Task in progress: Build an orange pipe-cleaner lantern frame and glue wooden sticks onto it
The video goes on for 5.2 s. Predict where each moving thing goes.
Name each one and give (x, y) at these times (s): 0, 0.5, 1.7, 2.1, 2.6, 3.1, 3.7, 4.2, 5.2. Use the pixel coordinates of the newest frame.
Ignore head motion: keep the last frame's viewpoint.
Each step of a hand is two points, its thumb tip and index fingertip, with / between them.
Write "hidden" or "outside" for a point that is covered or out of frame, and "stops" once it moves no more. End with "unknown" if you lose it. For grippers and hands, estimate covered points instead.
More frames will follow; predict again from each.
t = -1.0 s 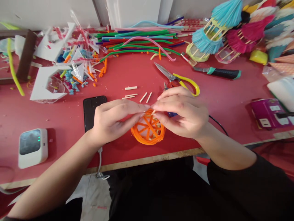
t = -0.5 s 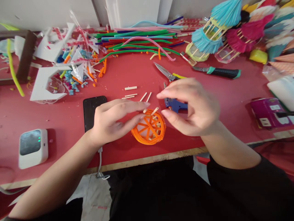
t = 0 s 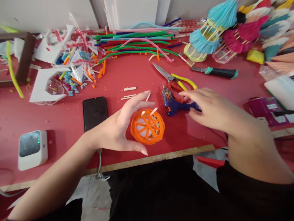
orange pipe-cleaner lantern frame: (148, 126) (147, 123) (147, 125) (147, 125) (146, 124) (146, 123) (143, 123) (144, 124) (148, 126)
blue hot glue gun: (177, 105) (178, 103) (194, 121) (194, 120) (177, 121) (181, 118) (184, 109) (177, 108) (177, 108)
scissors with yellow and red handles: (175, 79) (175, 79) (175, 79) (175, 79) (175, 79) (174, 73) (175, 70) (175, 70) hidden
short wooden stick: (153, 111) (146, 107) (145, 110) (145, 110) (143, 108) (142, 108) (139, 106) (140, 107) (145, 110)
short wooden stick: (143, 96) (143, 96) (143, 96) (143, 96) (143, 96) (143, 96) (143, 96) (143, 96) (150, 78)
left hand: (147, 155)/(155, 94) (148, 154)/(147, 96) (147, 149)/(146, 103) (148, 150)/(146, 103) (145, 147)/(143, 100) (145, 147)/(142, 100) (141, 142)/(138, 102) (140, 149)/(134, 102) (139, 138)/(140, 111)
right hand: (190, 109)/(178, 97) (188, 107)/(181, 98) (199, 123)/(203, 125) (197, 120)/(192, 119) (189, 117)/(176, 108) (190, 79)/(181, 75) (205, 100)/(190, 100) (187, 82)/(177, 88) (153, 85)/(143, 77)

